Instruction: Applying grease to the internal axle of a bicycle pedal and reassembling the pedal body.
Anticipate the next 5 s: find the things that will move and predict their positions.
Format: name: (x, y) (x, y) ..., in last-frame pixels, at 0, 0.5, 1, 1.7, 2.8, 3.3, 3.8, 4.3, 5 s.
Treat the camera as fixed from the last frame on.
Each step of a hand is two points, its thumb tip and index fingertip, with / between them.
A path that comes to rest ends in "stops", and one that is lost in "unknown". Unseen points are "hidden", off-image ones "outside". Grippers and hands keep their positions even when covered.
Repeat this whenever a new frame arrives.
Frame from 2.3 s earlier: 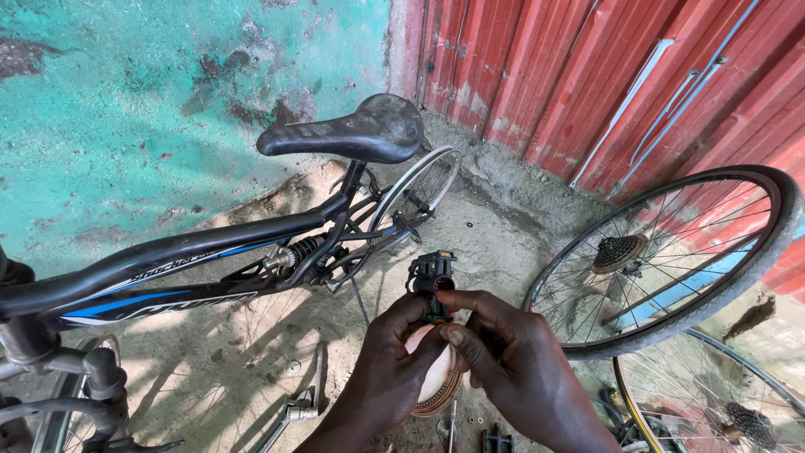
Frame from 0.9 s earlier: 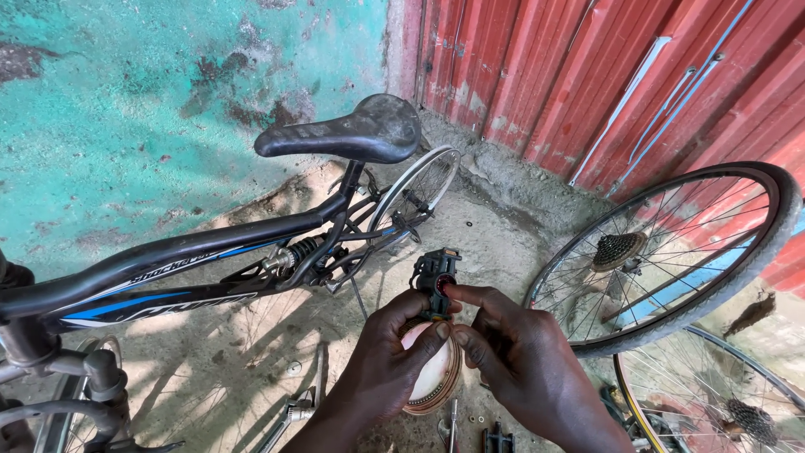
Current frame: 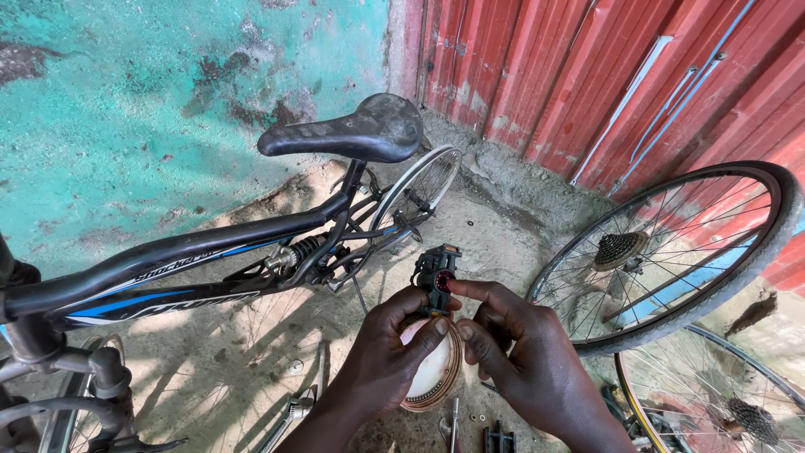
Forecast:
black bicycle pedal body: (438, 277) (439, 280) (438, 278) (435, 276) (426, 277) (428, 277) (429, 276) (413, 266) (399, 251)
round cream lid holding ball bearings: (426, 365) (426, 368) (426, 368) (422, 364) (417, 360) (419, 361) (419, 360) (412, 353) (402, 343)
left hand: (447, 328)/(457, 311) (456, 330)/(461, 315) (445, 332)/(457, 311) (442, 329)/(454, 310) (438, 325)/(446, 313) (436, 331)/(448, 311) (439, 327)/(448, 310) (427, 313)/(437, 304) (406, 297)/(419, 284)
right hand: (460, 330)/(448, 289) (456, 335)/(444, 287) (458, 338)/(437, 298) (467, 334)/(445, 287) (469, 337)/(447, 284) (466, 337)/(438, 298) (466, 334)/(443, 286) (474, 321)/(447, 291) (428, 425)/(391, 391)

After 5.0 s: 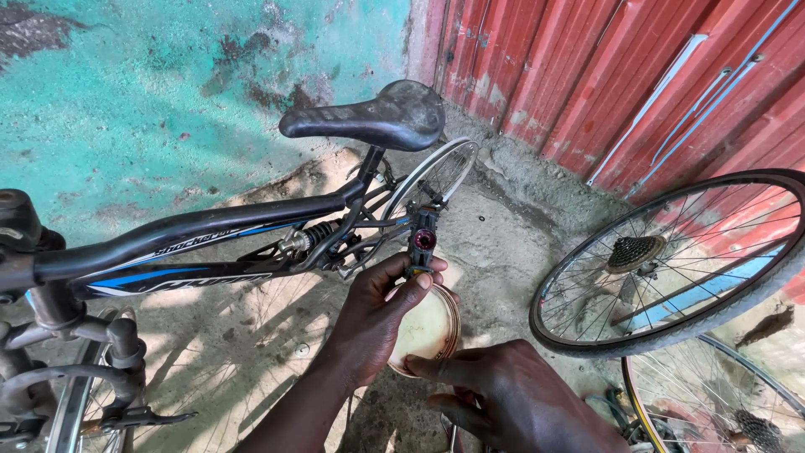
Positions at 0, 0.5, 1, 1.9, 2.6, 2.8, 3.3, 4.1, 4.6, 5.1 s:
black bicycle pedal body: (423, 238) (424, 238) (464, 288) (489, 322) (508, 288) (504, 286) (477, 280) (463, 282) (455, 278) (458, 276)
round cream lid holding ball bearings: (421, 330) (421, 331) (425, 372) (419, 390) (432, 356) (445, 358) (450, 362) (442, 347) stops
left hand: (428, 284)/(441, 272) (427, 286)/(442, 274) (452, 332)/(465, 326) (445, 339)/(474, 336) (434, 311)/(437, 312) (452, 304)/(478, 290) (451, 288)/(481, 295) (437, 289)/(456, 299) (437, 296)/(445, 283) (437, 281)/(457, 290)
right hand: (445, 412)/(409, 376) (458, 369)/(430, 346) (519, 296)/(511, 267) (517, 314)/(512, 260) (549, 278)/(566, 246) (541, 278)/(562, 251) (495, 304)/(526, 258) (485, 316)/(478, 281) (480, 326)/(469, 292) (470, 330)/(465, 300)

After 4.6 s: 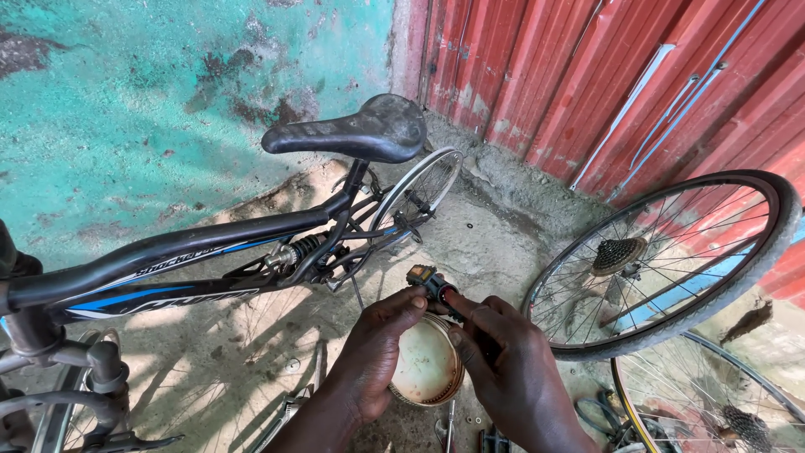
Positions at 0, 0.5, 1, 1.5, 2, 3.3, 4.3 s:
black bicycle pedal body: (436, 291) (438, 288) (436, 289) (436, 289) (435, 287) (420, 272) (469, 297)
round cream lid holding ball bearings: (424, 361) (425, 360) (428, 357) (430, 358) (432, 356) (408, 338) (454, 358)
left hand: (418, 309)/(426, 295) (417, 295)/(438, 302) (411, 290)/(432, 308) (415, 292)/(436, 311) (414, 290)/(430, 312) (392, 277)/(414, 285) (435, 291)/(448, 305)
right hand: (460, 339)/(449, 304) (450, 343)/(446, 313) (452, 341)/(446, 312) (452, 343)/(441, 316) (455, 339)/(448, 308) (476, 335)/(461, 311) (540, 452)/(550, 407)

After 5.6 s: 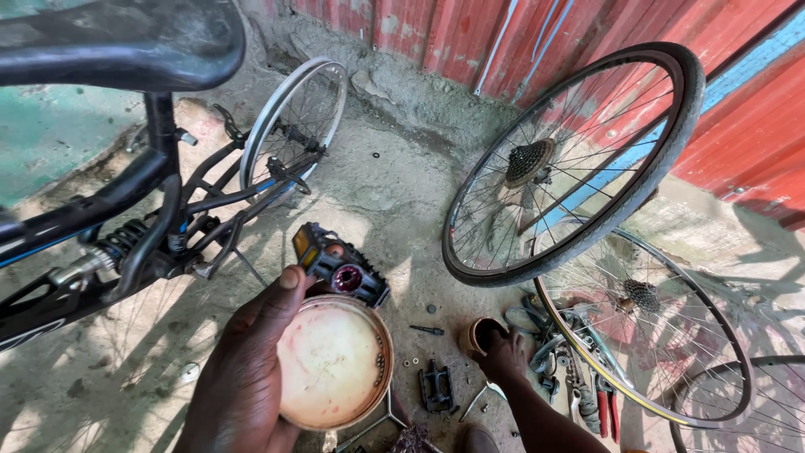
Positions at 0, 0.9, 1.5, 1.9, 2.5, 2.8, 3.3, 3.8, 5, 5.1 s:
black bicycle pedal body: (341, 268) (216, 327) (237, 325) (244, 323) (242, 317) (249, 314) (262, 313) (278, 303) (269, 317) (268, 317)
round cream lid holding ball bearings: (332, 362) (201, 436) (219, 435) (223, 433) (229, 425) (236, 420) (244, 414) (259, 402) (257, 419) (256, 420)
left hand: (283, 285)/(317, 291) (165, 333)/(221, 359) (183, 341)/(248, 335) (192, 346)/(251, 321) (198, 328)/(245, 339) (203, 328)/(250, 333) (213, 323)/(262, 333) (231, 314)/(263, 324) (226, 325)/(277, 319) (227, 322)/(279, 321)
right hand: (469, 354)/(492, 330) outside outside outside/(272, 449) (275, 441)/(256, 434) (267, 429)/(272, 412) (274, 420)/(288, 402) (343, 342)/(342, 369) (328, 375)/(287, 352) (325, 380)/(285, 356)

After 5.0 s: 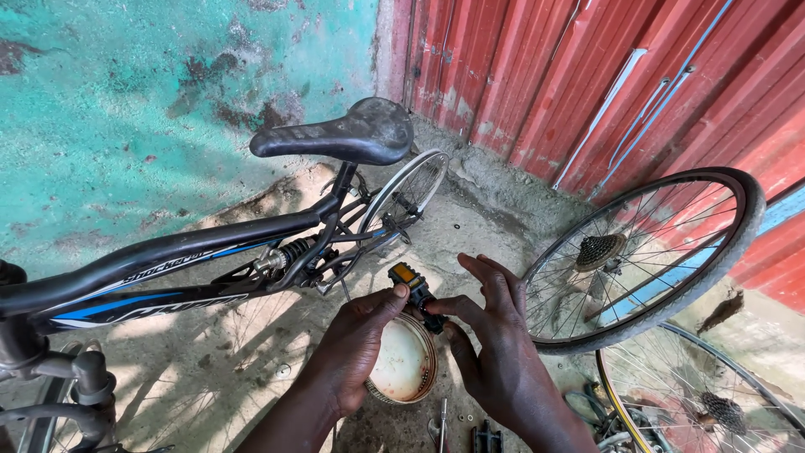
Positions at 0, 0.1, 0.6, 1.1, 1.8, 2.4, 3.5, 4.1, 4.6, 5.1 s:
black bicycle pedal body: (416, 296) (416, 296) (413, 296) (411, 288) (413, 287) (414, 285) (417, 291) (419, 291) (451, 310) (498, 291)
round cream lid holding ball bearings: (399, 359) (398, 359) (398, 359) (395, 350) (404, 352) (407, 352) (406, 355) (409, 357) (418, 371) (402, 369)
left hand: (398, 291)/(416, 302) (398, 290)/(417, 303) (399, 292)/(417, 307) (387, 283)/(404, 307) (389, 285)/(407, 294) (385, 282)/(406, 294) (394, 288)/(414, 303) (398, 289)/(418, 307) (414, 300)/(434, 317) (398, 299)/(428, 312)
right hand: (451, 338)/(431, 315) (449, 340)/(431, 316) (440, 338)/(427, 317) (454, 331)/(442, 311) (444, 345)/(419, 311) (436, 338)/(418, 297) (445, 339)/(438, 318) (443, 341)/(430, 313) (485, 296)/(478, 274) (533, 284)/(520, 257)

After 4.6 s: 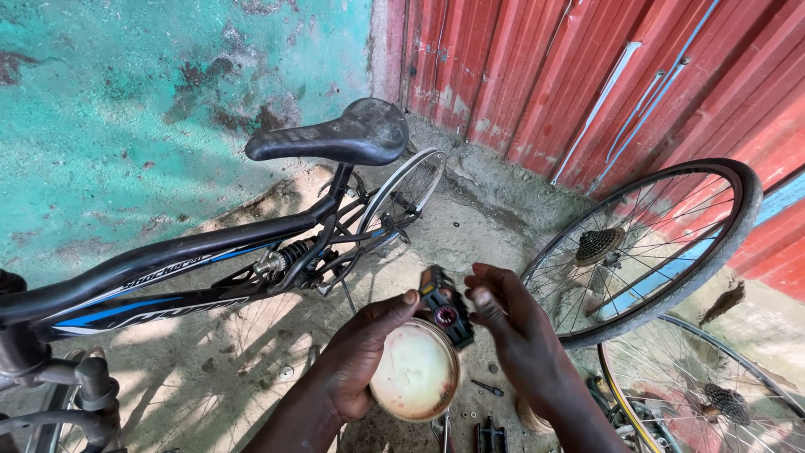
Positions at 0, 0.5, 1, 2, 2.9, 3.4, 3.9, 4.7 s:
black bicycle pedal body: (445, 308) (492, 288) (473, 288) (421, 293) (421, 289) (407, 281) (409, 279) (399, 273)
round cream lid holding ball bearings: (414, 370) (399, 369) (409, 364) (406, 366) (411, 368) (403, 356) (398, 359) (395, 351)
left hand: (409, 299)/(429, 316) (393, 298)/(424, 311) (402, 299)/(422, 292) (387, 291)/(421, 305) (400, 294)/(415, 321) (384, 285)/(419, 300) (374, 287)/(415, 293) (372, 282)/(410, 292)
right hand: (478, 293)/(472, 271) (526, 280)/(514, 254) (484, 309)/(512, 227) (447, 347)/(455, 304) (441, 337)/(449, 331) (462, 329)/(440, 302) (472, 313)/(452, 294) (473, 316)/(448, 308)

